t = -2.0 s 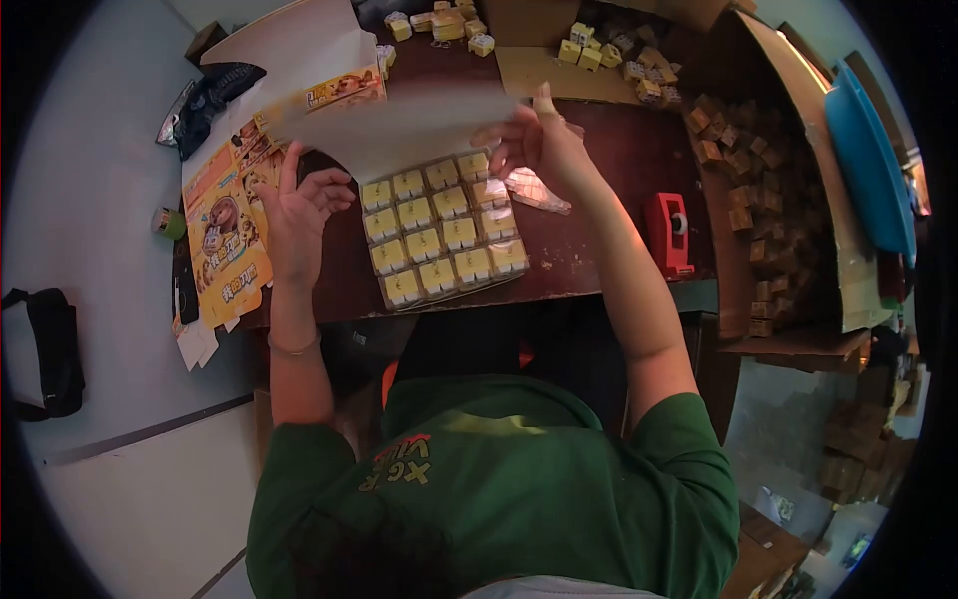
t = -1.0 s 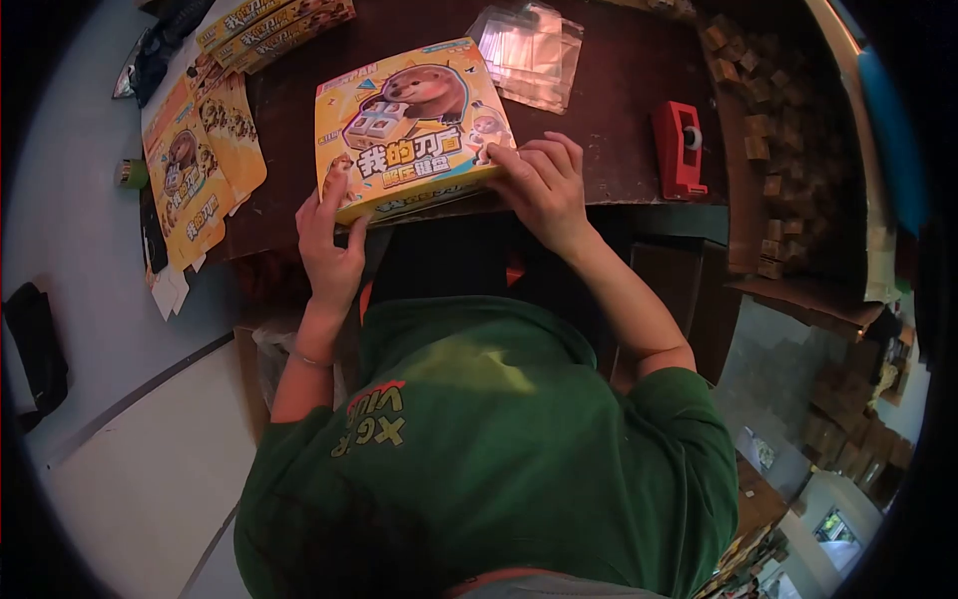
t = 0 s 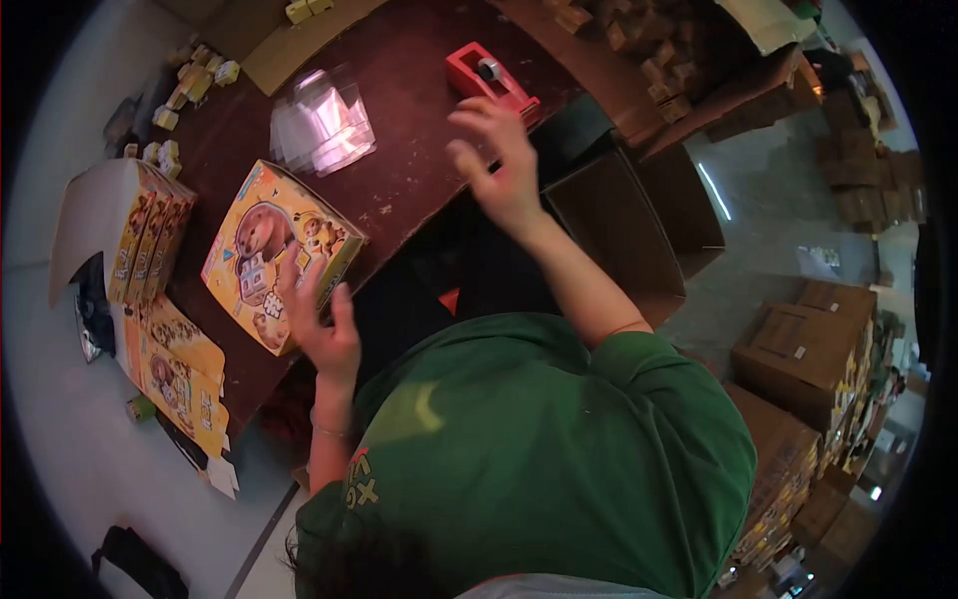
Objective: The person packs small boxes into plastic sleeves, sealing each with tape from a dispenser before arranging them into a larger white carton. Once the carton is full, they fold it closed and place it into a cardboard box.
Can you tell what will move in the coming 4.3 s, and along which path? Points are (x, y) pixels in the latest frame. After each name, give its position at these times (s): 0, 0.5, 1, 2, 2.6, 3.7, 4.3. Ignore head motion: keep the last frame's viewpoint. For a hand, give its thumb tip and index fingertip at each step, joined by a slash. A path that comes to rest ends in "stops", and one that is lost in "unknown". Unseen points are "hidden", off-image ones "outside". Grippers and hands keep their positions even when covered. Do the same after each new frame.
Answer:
filled yellow printed display box: (280, 258) (289, 253) (289, 253) (277, 253) (318, 256) (338, 260) (337, 261)
piece of clear tape: hidden (520, 109) (539, 166) (279, 262) (338, 286) (400, 301) (395, 302)
left hand: (340, 284)/(319, 255) (509, 157)/(511, 112) (526, 149)/(531, 160) (302, 317)/(259, 252) (355, 348)/(335, 272) (411, 340)/(407, 301) (404, 334)/(405, 300)
right hand: (453, 153)/(458, 121) (525, 117)/(527, 117) (551, 175)/(543, 181) (301, 266)/(297, 260) (356, 284)/(353, 277) (403, 309)/(400, 313) (398, 306)/(395, 307)

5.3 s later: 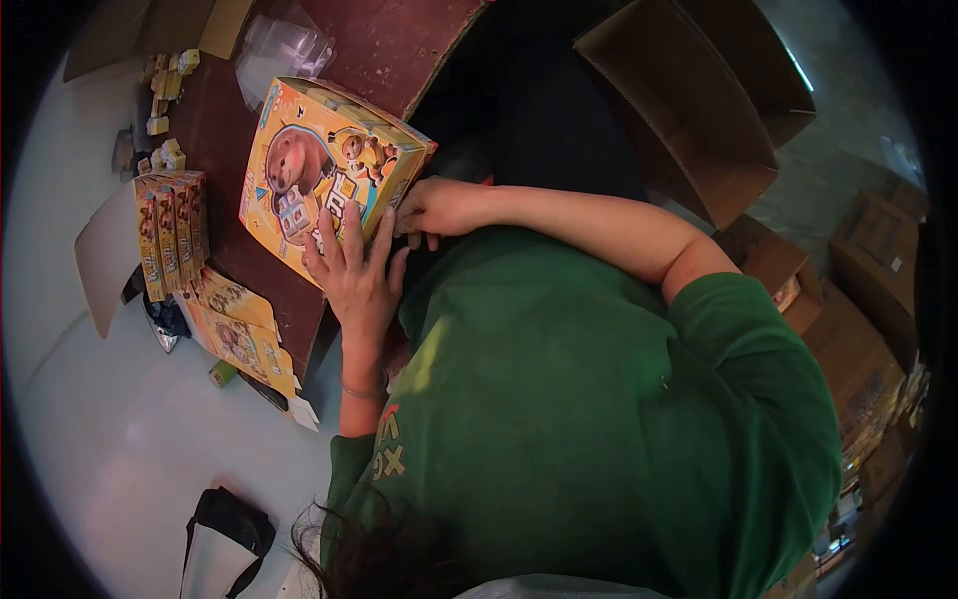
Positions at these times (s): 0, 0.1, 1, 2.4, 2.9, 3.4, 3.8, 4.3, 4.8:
filled yellow printed display box: (334, 180) (333, 181) (327, 178) (714, 125) (728, 115) (619, 77) (612, 71) (599, 61) (614, 61)
left hand: (399, 248)/(387, 211) (384, 258)/(345, 230) (316, 272)/(325, 244) (596, 129)/(606, 83) (600, 97)/(627, 66) (560, 98)/(561, 57) (531, 146)/(534, 95) (325, 167)/(312, 137) unknown
right hand: (398, 227)/(403, 239) (389, 232)/(393, 242) (376, 189)/(409, 112) (779, 137)/(755, 130) (787, 126)/(773, 128) (649, 80)/(646, 92) (570, 82)/(573, 78) (593, 72)/(591, 68) (557, 9)/outside

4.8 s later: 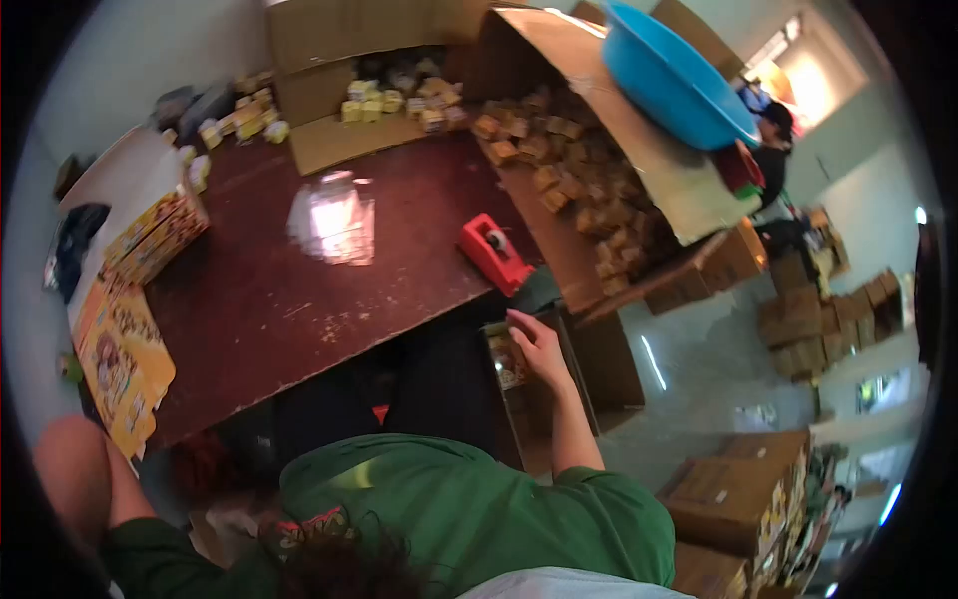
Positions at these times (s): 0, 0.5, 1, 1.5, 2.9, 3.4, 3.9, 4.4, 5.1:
empty white-lined carton: (138, 202) (138, 202) (138, 202) (166, 189) (285, 319) (242, 286) (245, 253) stops
clear plastic sleeve: hidden hidden hidden hidden hidden (345, 218) (350, 238) (351, 265) (352, 330)
left hand: (306, 414)/(358, 392) (297, 587)/outside (98, 256)/(82, 238) (122, 343)/(114, 339) (223, 315)/(236, 336) (176, 275)/(193, 274) (185, 241)/(196, 244) (313, 291)/(312, 261) (364, 359)/(379, 322)
right hand: (513, 331)/(511, 312) (581, 296)/(577, 271) (329, 340)/(316, 323) (260, 219)/(273, 177) (332, 297)/(327, 314) (289, 252)/(293, 221) (353, 246)/(382, 214) (378, 238)/(371, 244) (377, 303)/(378, 276)

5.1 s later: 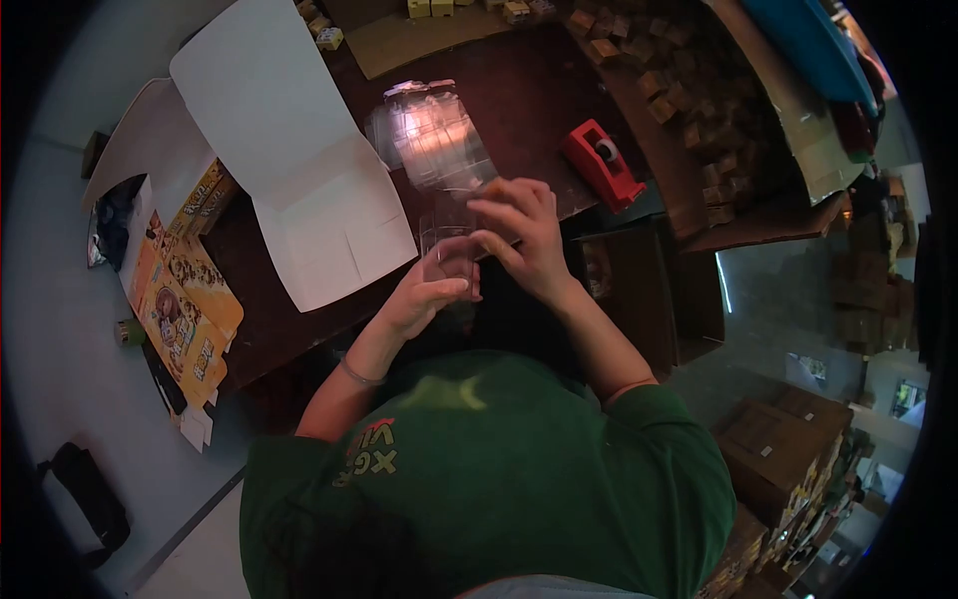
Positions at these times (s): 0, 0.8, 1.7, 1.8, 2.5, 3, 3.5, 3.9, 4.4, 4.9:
clear plastic sleeve: (451, 262) (459, 331) (472, 268) (474, 262) (505, 236) (527, 219) (514, 225) (496, 281) (473, 226) (458, 238)
small yellow box: hidden hidden hidden hidden hidden hidden (523, 111) (504, 229) (516, 213) (489, 230)
left hand: (465, 295)/(479, 246) (457, 303)/(466, 291) (491, 281)/(471, 227) (486, 273)/(466, 218) (493, 210)/(504, 211) (486, 201)/(498, 203) (464, 175)/(495, 188) (473, 207)/(518, 241) (407, 208)/(439, 195) (403, 222)/(421, 193)
right hand: (481, 229)/(482, 198) (459, 318)/(445, 300) (488, 272)/(484, 255) (488, 264)/(486, 250) (624, 288)/(635, 272) (564, 75)/(565, 35) (516, 98)/(510, 105) (518, 249)/(487, 199) (521, 236)/(528, 180) (498, 262)/(505, 198)

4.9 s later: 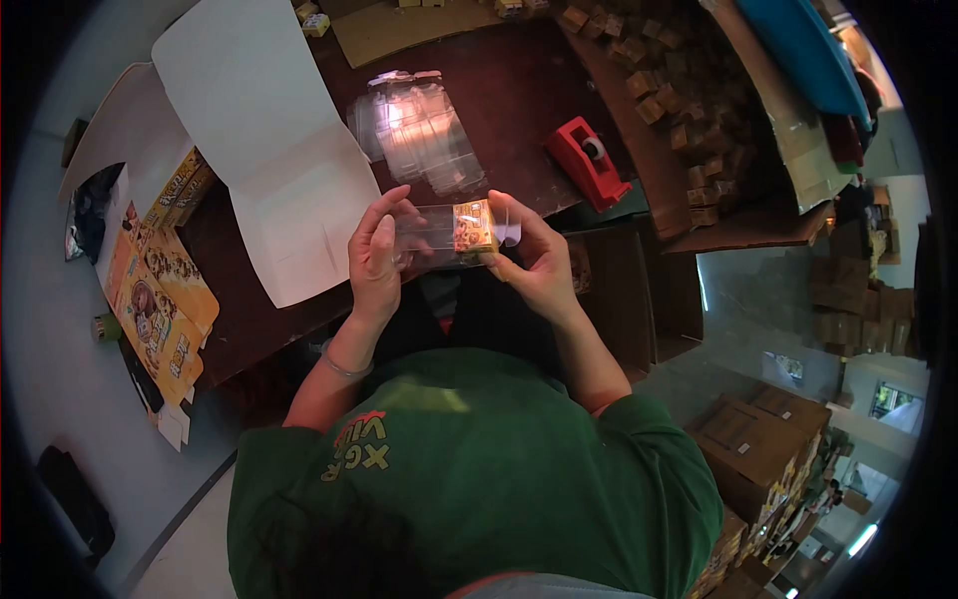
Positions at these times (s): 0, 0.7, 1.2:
clear plastic sleeve: (442, 235) (476, 260) (453, 223)
small yellow box: (473, 228) (440, 268) (451, 223)
left hand: (385, 217)/(404, 187) (425, 253)/(424, 206) (459, 240)/(439, 203)
right hand: (482, 261)/(491, 194) (479, 292)/(448, 249) (506, 35)/(501, 13)

